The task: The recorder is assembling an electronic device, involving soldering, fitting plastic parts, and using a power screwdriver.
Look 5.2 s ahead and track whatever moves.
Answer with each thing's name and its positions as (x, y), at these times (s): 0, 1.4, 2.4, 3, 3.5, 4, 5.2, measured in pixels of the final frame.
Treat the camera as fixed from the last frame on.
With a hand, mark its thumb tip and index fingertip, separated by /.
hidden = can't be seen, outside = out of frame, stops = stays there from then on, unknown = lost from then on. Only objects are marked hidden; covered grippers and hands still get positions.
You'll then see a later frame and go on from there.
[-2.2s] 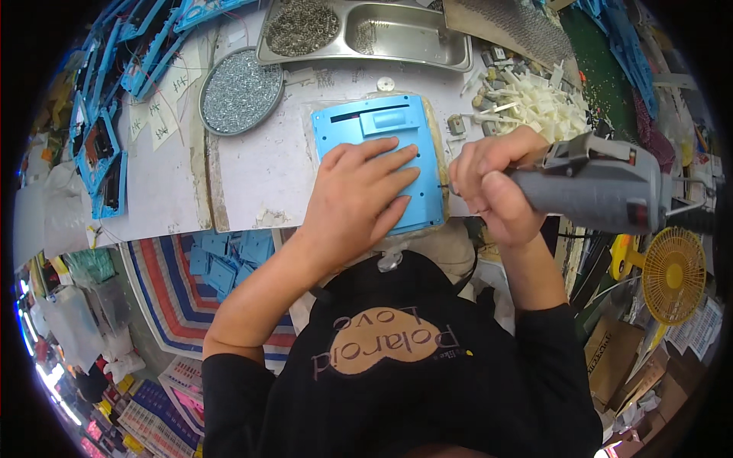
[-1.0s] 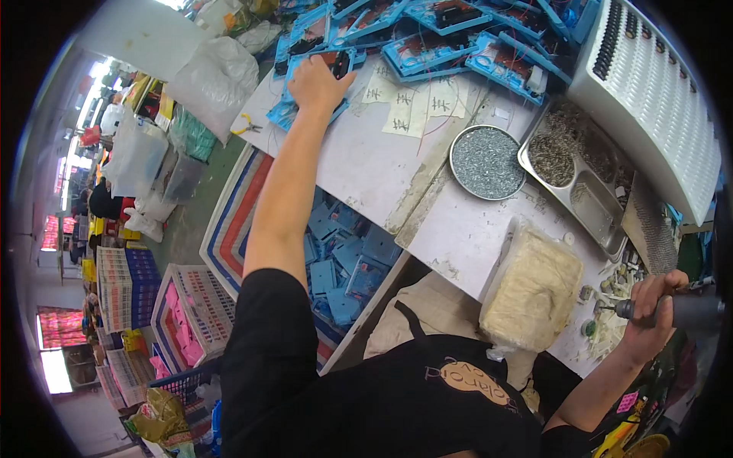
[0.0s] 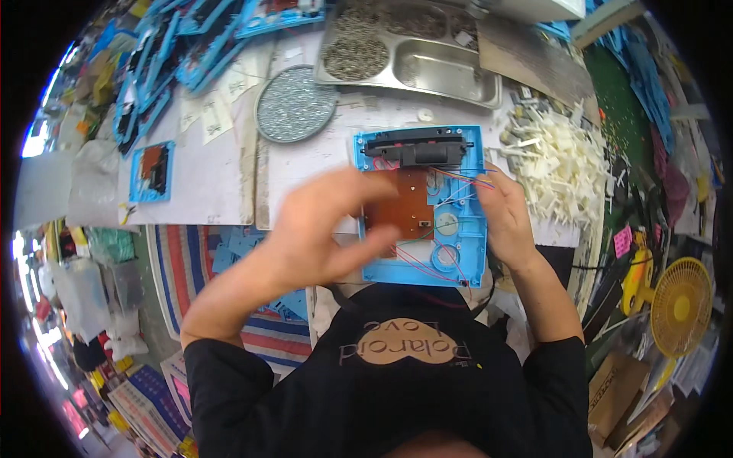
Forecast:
open blue casing with circuit board: (420, 206) (415, 168) stops
left hand: (389, 234)/(393, 183) (438, 215)/(447, 180) (377, 284)/(373, 278) (379, 247)/(384, 234) stops
right hand: (479, 180)/(455, 176) (472, 215)/(479, 216) (392, 245)/(390, 222) outside outside outside outside

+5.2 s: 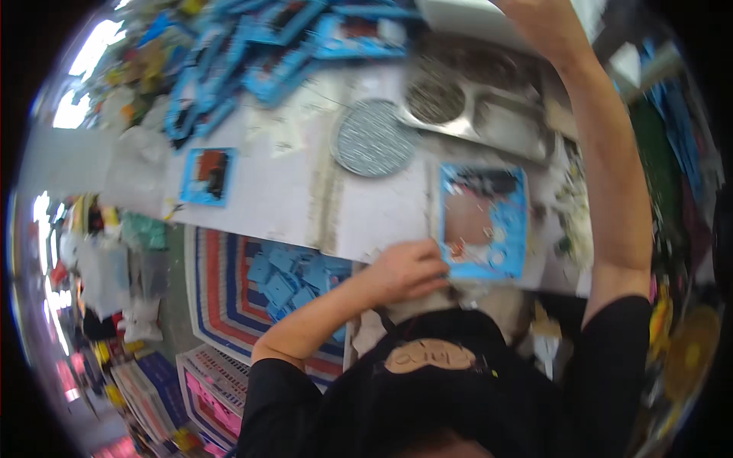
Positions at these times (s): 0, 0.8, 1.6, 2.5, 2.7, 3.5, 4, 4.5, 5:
white plastic plunger: hidden hidden (602, 225) (562, 269) (546, 264) (520, 267) (491, 247) (459, 213) (411, 190)
white plastic plunger: hidden hidden hidden hidden hidden hidden hidden (603, 198) (554, 174)
small metal spring: hidden hidden hidden (515, 233) (503, 247) hidden hidden hidden hidden
left hand: (439, 284)/(442, 272) (434, 284)/(440, 271) (510, 110)/(505, 101) (508, 232)/(514, 218) (494, 242)/(506, 241) (512, 272)/(508, 266) (473, 253)/(475, 243) (442, 220)/(445, 212) (397, 200)/(395, 193)
right hand: outside (507, 274)/(509, 259) (599, 242)/(601, 236) (546, 273)/(559, 250) (541, 278)/(554, 253) (511, 280)/(525, 258) (590, 217)/(592, 200) (599, 198)/(602, 188) (527, 237)/(538, 192)

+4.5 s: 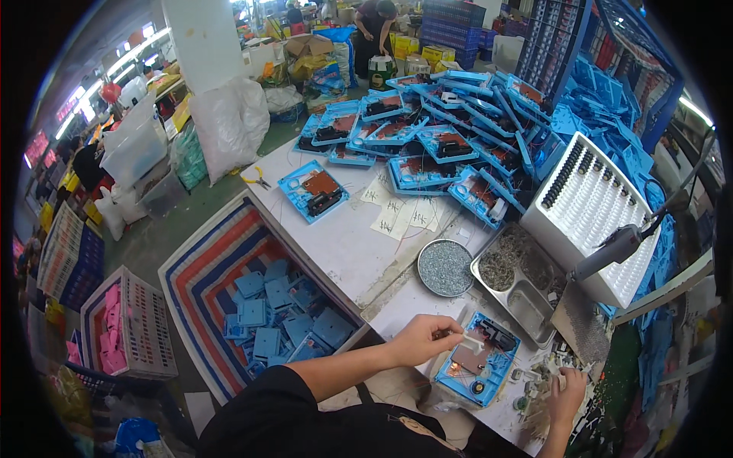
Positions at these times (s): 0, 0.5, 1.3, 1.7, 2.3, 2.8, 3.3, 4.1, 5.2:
white plastic plunger: (471, 342) (442, 315) (441, 315) (439, 314) (439, 314) (438, 314) (438, 313) (468, 327) (514, 410)
white plastic plunger: (561, 381) (553, 319) (507, 243) (583, 244) (601, 179) (639, 149) (638, 158) hidden hidden
left hand: (459, 341)/(461, 338) (429, 315)/(430, 310) (428, 316)/(429, 313) (427, 315)/(428, 311) (426, 315)/(427, 311) (425, 316)/(425, 311) (424, 314)/(424, 311) (448, 327)/(449, 325) (493, 370)/(489, 364)
right hand: (558, 381)/(564, 374) (531, 343)/(543, 326) (493, 273)/(510, 230) (565, 285)/(569, 247) (602, 221)/(608, 203) (645, 193)/(627, 156) (639, 204)/(631, 171) (552, 420)/(561, 412) (508, 417)/(515, 406)

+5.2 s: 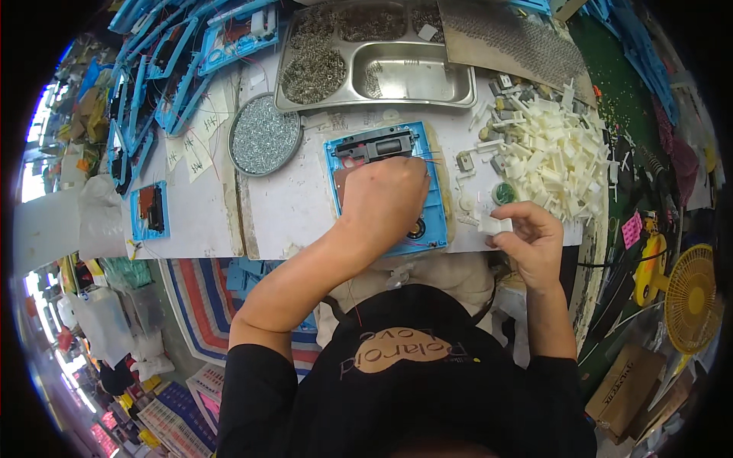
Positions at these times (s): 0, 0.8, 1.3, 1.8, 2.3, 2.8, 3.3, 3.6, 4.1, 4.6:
white plastic plunger: (495, 223) (420, 200) stops
gray plastic button piece: (465, 163) (465, 163) (465, 163) (465, 163) (467, 159) (498, 198) (535, 216) (535, 237) (549, 245) (550, 248)
left hand: (426, 183)/(416, 178) (387, 199)/(385, 194) (384, 205)/(384, 201) (346, 137)/(347, 134) (424, 141)/(419, 135) (495, 201)/(484, 208) (461, 134)/(452, 129) (453, 156)/(454, 153) (445, 154)/(444, 150) (419, 108)/(404, 104)
right hand: (493, 239)/(494, 214) (439, 209)/(434, 188) (451, 212)/(442, 189) (513, 177)/(513, 170) (468, 171)/(479, 160) (502, 213)/(511, 200) (539, 230)/(541, 199) (539, 256)/(538, 237) (556, 261)/(537, 214) (549, 264)/(541, 218)

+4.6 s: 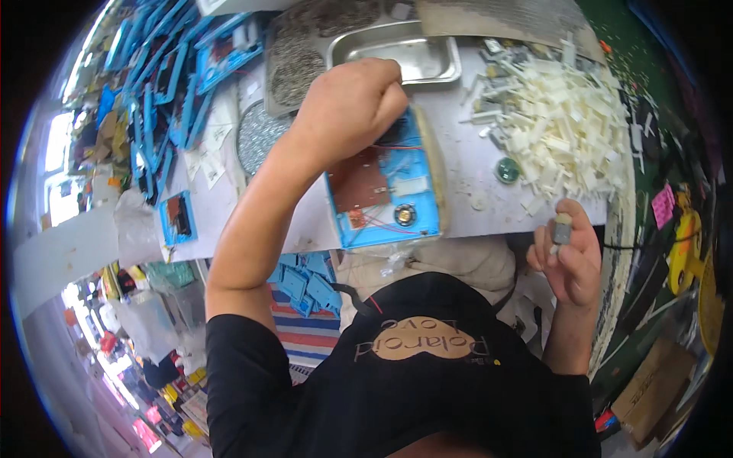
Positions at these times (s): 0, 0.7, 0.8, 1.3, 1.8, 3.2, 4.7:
gray plastic button piece: (561, 230) (544, 232) (548, 229) (541, 228) (554, 220) (545, 203) (428, 217)
left hand: (396, 89)/(383, 88) (459, 147)/(456, 147) (450, 135)/(450, 136) (456, 133)/(456, 132) (267, 117)/(256, 117) (474, 44)/(469, 34) (418, 241)/(407, 210)
right hand: (563, 249)/(553, 195) (539, 256)/(537, 202) (542, 254)/(544, 201) (534, 251)/(537, 201) (543, 238)/(553, 193) (559, 212)/(558, 201) (437, 237)/(423, 195)

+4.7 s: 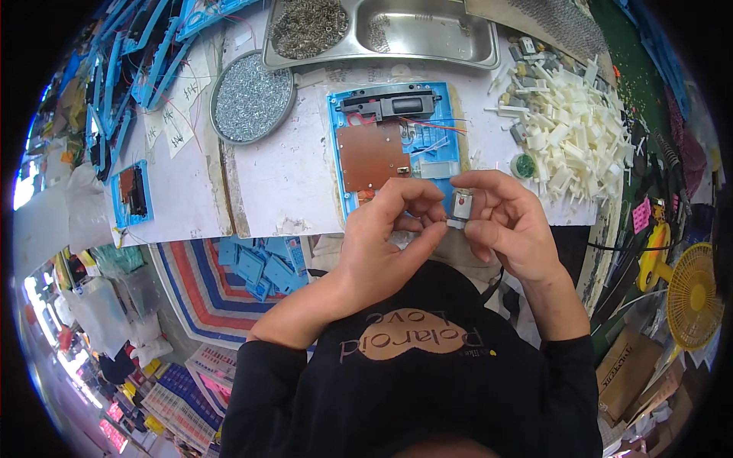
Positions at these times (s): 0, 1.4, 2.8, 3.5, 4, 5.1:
gray plastic button piece: (462, 206) (518, 178) (447, 139) (438, 134) hidden (435, 134)
left hand: (437, 230)/(433, 196) (430, 147)/(436, 124) (402, 156)/(398, 150) (381, 151)/(378, 122) (306, 119)/(322, 107) (411, 138)/(419, 121)
right hand: (467, 228)/(450, 181) (515, 194)/(523, 166) (461, 153)/(460, 129) (451, 146)/(449, 123) (430, 145)/(412, 130) (437, 135)/(444, 124)

